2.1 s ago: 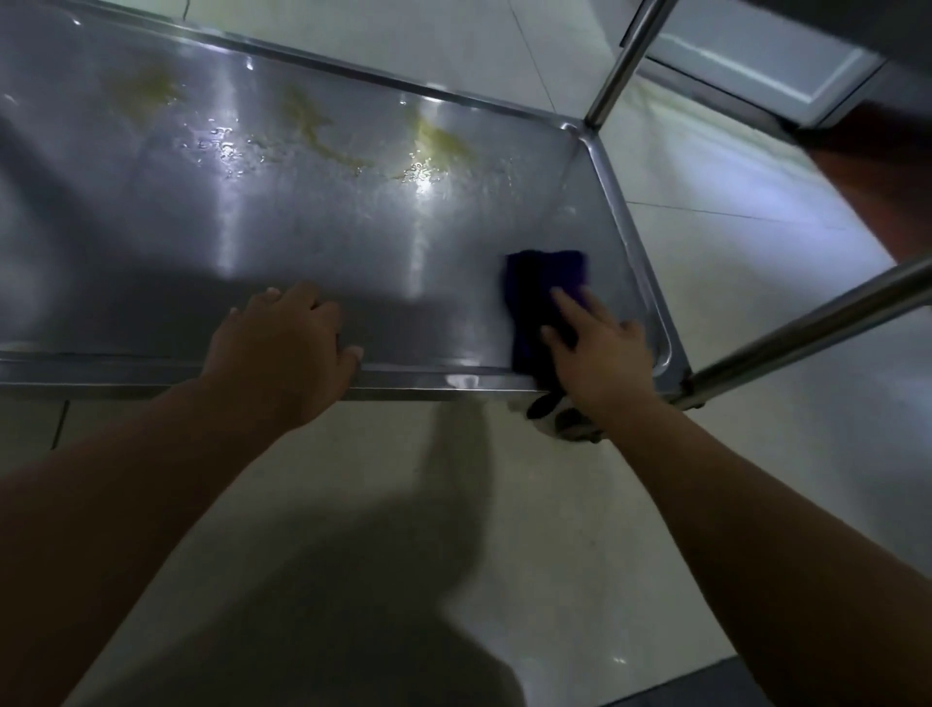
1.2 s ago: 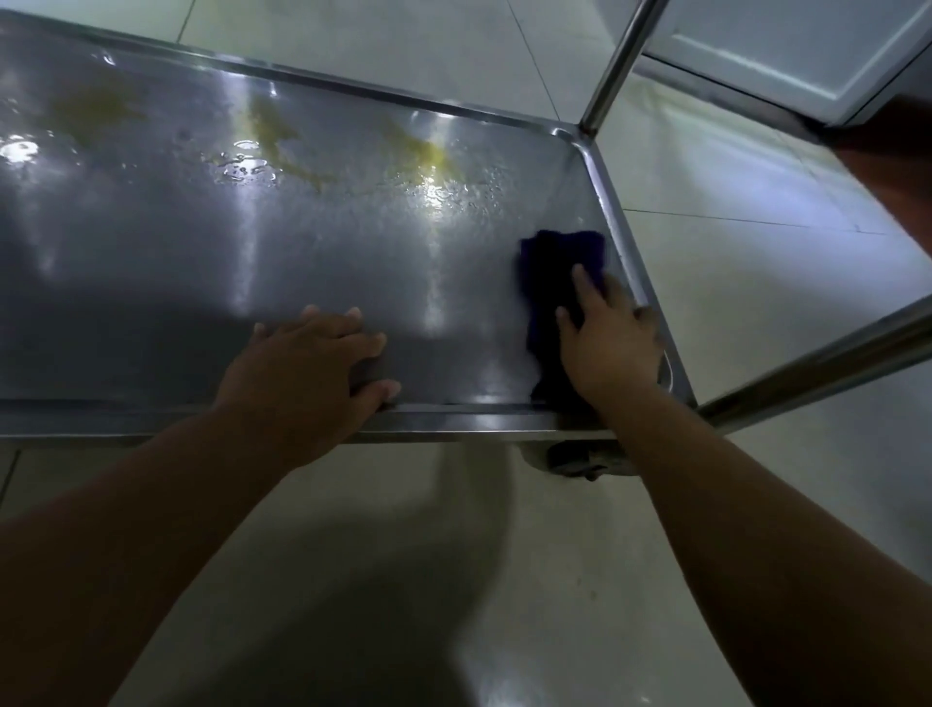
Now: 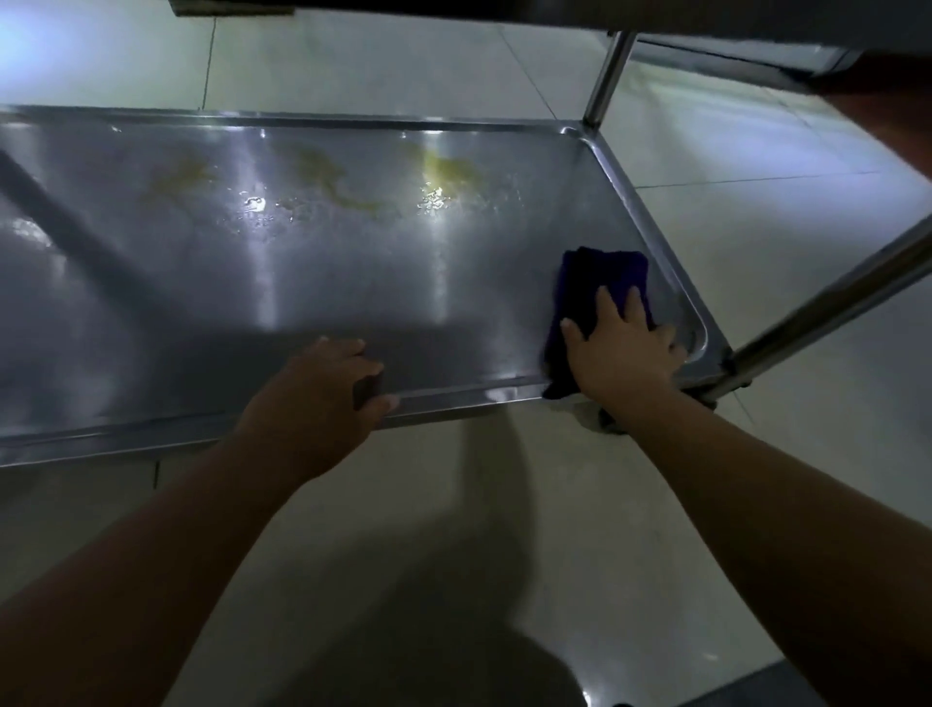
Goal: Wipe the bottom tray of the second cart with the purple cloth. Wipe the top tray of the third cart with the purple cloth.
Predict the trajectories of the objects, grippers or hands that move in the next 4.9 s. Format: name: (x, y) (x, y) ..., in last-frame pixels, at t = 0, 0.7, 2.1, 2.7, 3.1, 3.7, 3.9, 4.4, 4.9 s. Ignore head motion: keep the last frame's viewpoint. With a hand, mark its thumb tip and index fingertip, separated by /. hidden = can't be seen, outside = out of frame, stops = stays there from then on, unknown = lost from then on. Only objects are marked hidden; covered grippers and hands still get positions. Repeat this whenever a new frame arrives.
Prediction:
purple cloth: (594, 303) (395, 398) hidden hidden hidden outside outside outside outside
left hand: (392, 403)/(375, 374) (252, 496)/(249, 448) unknown
right hand: (565, 317)/(607, 283) (416, 425)/(411, 398) unknown

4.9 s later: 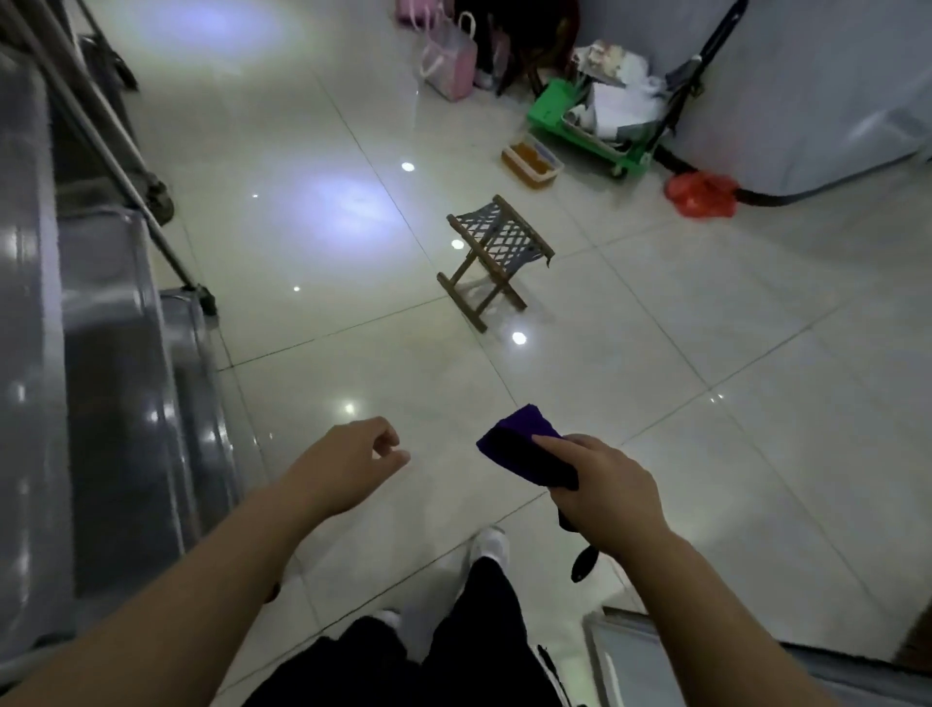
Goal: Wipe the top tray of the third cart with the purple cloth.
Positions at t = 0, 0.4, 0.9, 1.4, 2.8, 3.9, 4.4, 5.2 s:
purple cloth: (524, 448) (463, 299) (314, 308) (249, 364) (221, 544) (216, 602) (227, 554) (148, 491)
left hand: (408, 449)/(397, 443) (384, 345)/(372, 351) (283, 383)/(276, 395) (258, 415)/(258, 428) (261, 574)/(253, 620) (252, 582)/(244, 603) (266, 561)/(263, 569) (244, 528)/(241, 533)
right hand: (558, 480)/(529, 432) (501, 304)/(461, 285) (334, 288)/(299, 300) (260, 337)/(234, 364) (241, 530)/(204, 544) (226, 587)/(206, 610) (235, 538)/(215, 558) (156, 492)/(132, 495)

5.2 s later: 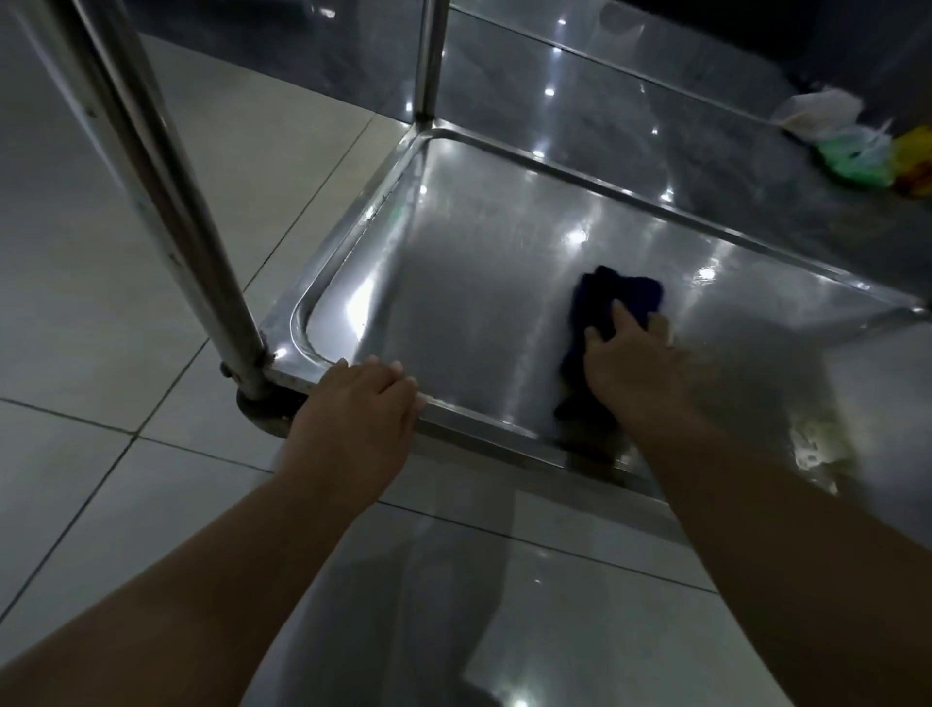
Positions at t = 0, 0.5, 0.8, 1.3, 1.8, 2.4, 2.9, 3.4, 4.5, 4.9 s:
purple cloth: (601, 324) (636, 345) (615, 383) (677, 420) (657, 411) (707, 378) (779, 445) (840, 453) (903, 426) outside
left hand: (413, 399)/(411, 395) (409, 402)/(397, 412) (486, 422)/(475, 415) (483, 423)/(461, 420) (586, 439)/(572, 418) (596, 436)/(563, 434) (680, 470)/(651, 440) (691, 471)/(665, 440) (773, 501)/(738, 479) (806, 518)/(782, 483)
right hand: (593, 330)/(607, 305) (627, 352)/(646, 320) (637, 408)/(630, 361) (703, 448)/(698, 396) (681, 441)/(672, 388) (728, 396)/(728, 352) (815, 476)/(808, 425) (869, 478)/(872, 434) (897, 433)/(921, 406) outside

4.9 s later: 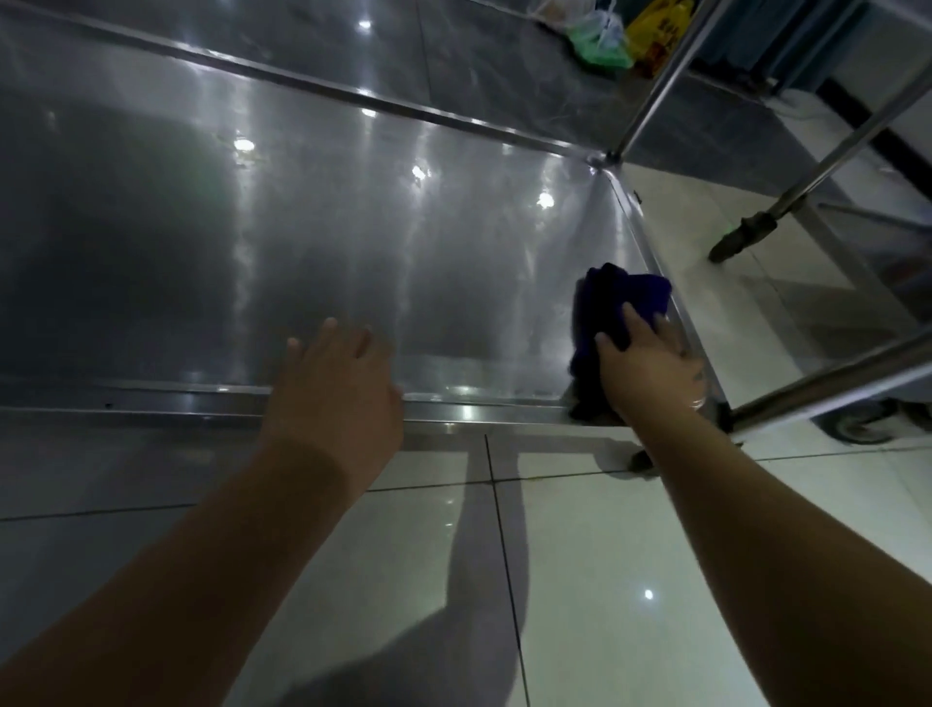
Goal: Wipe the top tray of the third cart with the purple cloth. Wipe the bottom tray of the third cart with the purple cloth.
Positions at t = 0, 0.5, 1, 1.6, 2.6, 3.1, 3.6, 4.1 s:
purple cloth: (613, 318) (531, 330) (590, 342) (500, 301) (369, 376) (530, 705) hidden hidden
left hand: (391, 381)/(384, 352) (440, 379)/(421, 360) (469, 378)/(448, 351) (457, 397)/(424, 362) (226, 447)/(235, 391) unknown
right hand: (606, 334)/(632, 301) (535, 363)/(541, 310) (603, 373)/(608, 327) (522, 326)/(513, 280) (398, 447)/(383, 370) unknown

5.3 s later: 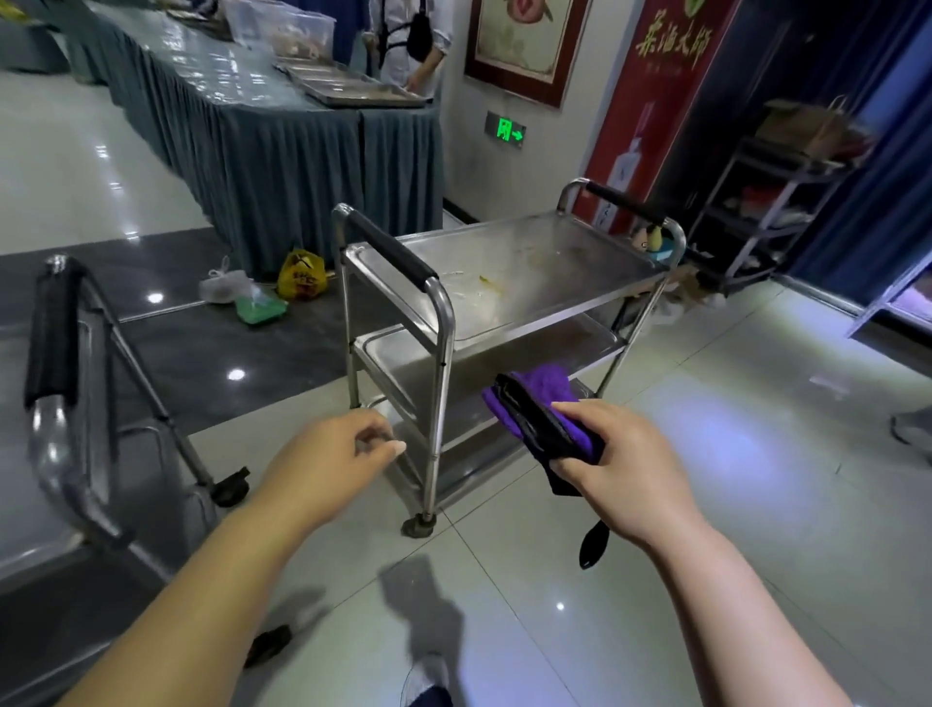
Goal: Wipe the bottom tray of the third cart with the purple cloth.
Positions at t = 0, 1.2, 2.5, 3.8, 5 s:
purple cloth: (542, 417) (490, 268) (383, 262) (410, 287) (453, 296)
left hand: (401, 442)/(394, 434) (432, 254)/(399, 242) (386, 240)/(364, 223) (388, 239)/(367, 224) (420, 268)/(399, 250)
right hand: (558, 465)/(544, 407) (510, 283)/(494, 262) (395, 264)/(377, 254) (421, 300)/(402, 289) (456, 304)/(444, 289)

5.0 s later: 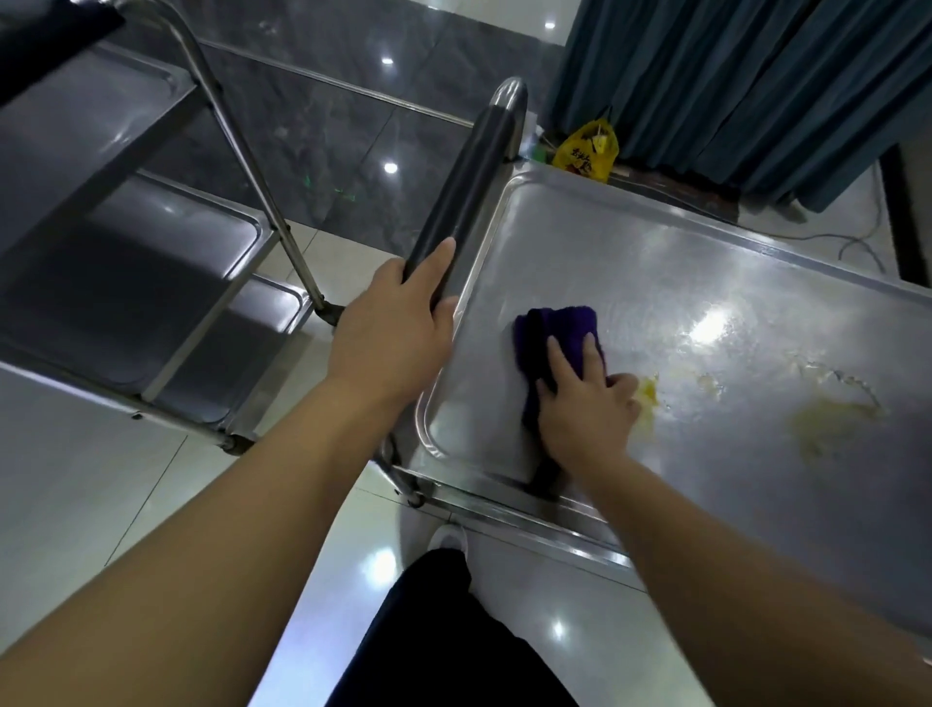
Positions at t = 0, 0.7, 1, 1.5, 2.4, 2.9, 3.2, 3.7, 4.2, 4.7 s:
purple cloth: (555, 357) (509, 405) (646, 427) (707, 437) (679, 303) (694, 252) (659, 242) (592, 212) (766, 248) (803, 263)
left hand: (450, 290)/(445, 227) (442, 301)/(437, 242) (433, 303)/(450, 257) (448, 304)/(462, 269) (556, 319)/(548, 294) (563, 316)/(543, 308) (607, 291)/(584, 257) (608, 293)/(585, 257) (624, 297)/(582, 264) (700, 326)/(673, 282)
right hand: (543, 374)/(554, 333) (501, 445)/(509, 396) (642, 444)/(662, 405) (703, 450)/(727, 412) (692, 329)/(685, 292) (700, 269)/(702, 236) (668, 263)/(661, 231) (609, 229)/(593, 200) (771, 260)/(780, 231) (810, 277)/(817, 250)

